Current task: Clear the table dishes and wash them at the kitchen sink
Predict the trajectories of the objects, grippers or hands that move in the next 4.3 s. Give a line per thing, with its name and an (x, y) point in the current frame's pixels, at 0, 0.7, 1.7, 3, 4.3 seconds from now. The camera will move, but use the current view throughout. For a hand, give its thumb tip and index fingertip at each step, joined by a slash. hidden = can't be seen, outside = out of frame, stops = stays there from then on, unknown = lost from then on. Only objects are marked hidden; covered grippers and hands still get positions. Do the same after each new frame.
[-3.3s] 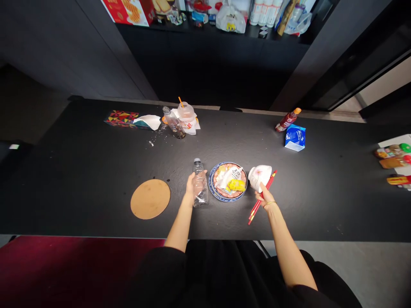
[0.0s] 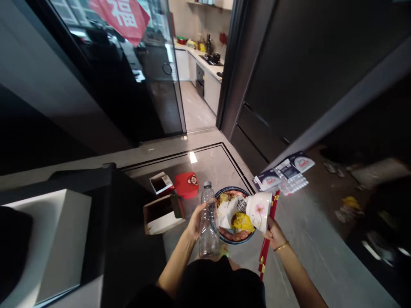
clear plastic bottle: (208, 222) (215, 101) (188, 54) (163, 30) (157, 30)
white floral bowl: hidden (234, 76) (195, 32) (165, 13) (160, 20)
red chopsticks: hidden (242, 106) (204, 57) (174, 32) (167, 33)
blue patterned plate: (234, 216) (226, 106) (196, 58) (168, 33) (162, 34)
red patterned bowl: (234, 216) (226, 106) (195, 58) (168, 32) (161, 34)
corn cob and white wrapper scraps: (236, 216) (227, 106) (196, 58) (168, 32) (162, 34)
left hand: (207, 202)/(214, 200) (213, 95)/(216, 97) (186, 51)/(188, 52) (160, 27)/(162, 28) (156, 29)/(157, 30)

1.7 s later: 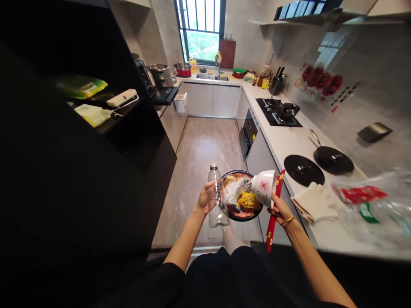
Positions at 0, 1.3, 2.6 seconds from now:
clear plastic bottle: (216, 197) (211, 76) (212, 71)
white floral bowl: (264, 187) (220, 54) (219, 59)
red chopsticks: (275, 210) (228, 77) (223, 73)
blue patterned plate: (241, 197) (218, 76) (216, 71)
red patterned bowl: (241, 195) (218, 76) (216, 71)
corn cob and white wrapper scraps: (242, 195) (218, 76) (217, 71)
left hand: (214, 184)/(221, 182) (210, 72)/(212, 73) (211, 69)/(213, 70)
right hand: (267, 192)/(269, 203) (225, 73)/(226, 78) (222, 71)/(222, 73)

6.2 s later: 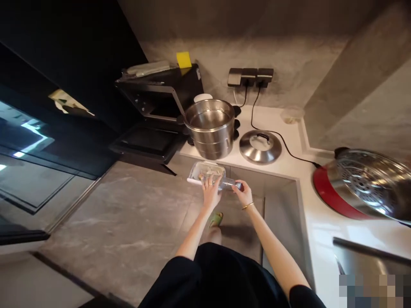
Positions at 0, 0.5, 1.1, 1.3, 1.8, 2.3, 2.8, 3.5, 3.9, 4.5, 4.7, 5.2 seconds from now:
clear plastic bottle: (225, 184) (208, 172) hidden hidden hidden hidden hidden hidden hidden hidden hidden hidden
red patterned bowl: hidden hidden hidden hidden hidden hidden hidden hidden hidden (250, 213) (220, 186) (215, 174)
corn cob and white wrapper scraps: hidden hidden hidden hidden hidden hidden hidden hidden hidden (254, 213) (223, 183) (212, 168)
left hand: (221, 191)/(222, 178) (206, 178)/(208, 178) (249, 202)/(250, 206) (298, 295)/(299, 302) outside unknown

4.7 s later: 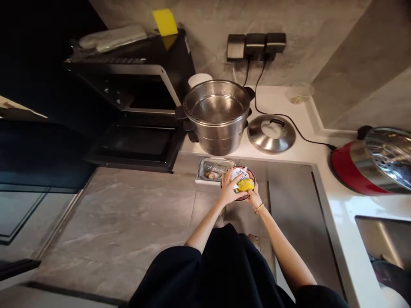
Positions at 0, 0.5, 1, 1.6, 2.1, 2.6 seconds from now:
red patterned bowl: (239, 184) (227, 170) (224, 171) (234, 175) (226, 173) (230, 171)
corn cob and white wrapper scraps: (243, 181) (223, 164) (223, 167) (215, 167) (212, 166) (209, 165)
left hand: (247, 194)/(243, 175) (225, 173)/(229, 163) (221, 174)/(228, 169) (214, 175)/(221, 167) (216, 174)/(225, 170) (219, 172)/(224, 170)
right hand: (247, 192)/(251, 180) (226, 167)/(230, 166) (225, 166)/(230, 167) (238, 168)/(240, 171) (226, 163)/(232, 162) (229, 160)/(237, 160)

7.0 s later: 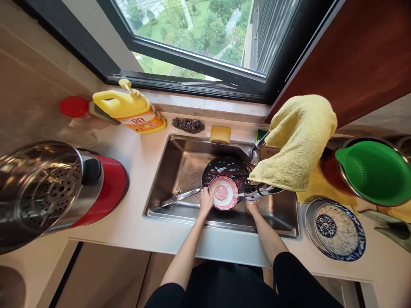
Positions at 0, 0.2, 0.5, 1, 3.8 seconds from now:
crumpled clear plastic wrap: hidden (250, 198) (239, 200) (192, 166) (171, 190)
left hand: (208, 193)/(210, 191) (209, 194)/(209, 187) (234, 200)/(236, 187) (187, 173)/(188, 165) (162, 181)/(172, 185)

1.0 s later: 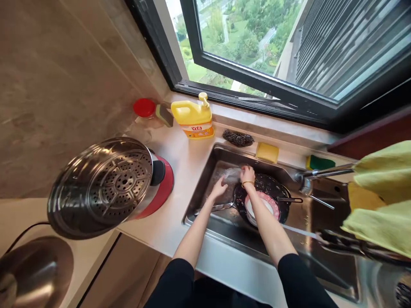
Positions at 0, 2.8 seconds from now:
crumpled clear plastic wrap: (231, 178) (210, 200)
left hand: (227, 185)/(226, 176) (202, 189)/(210, 194)
right hand: (243, 172)/(242, 169) (217, 186)/(216, 183)

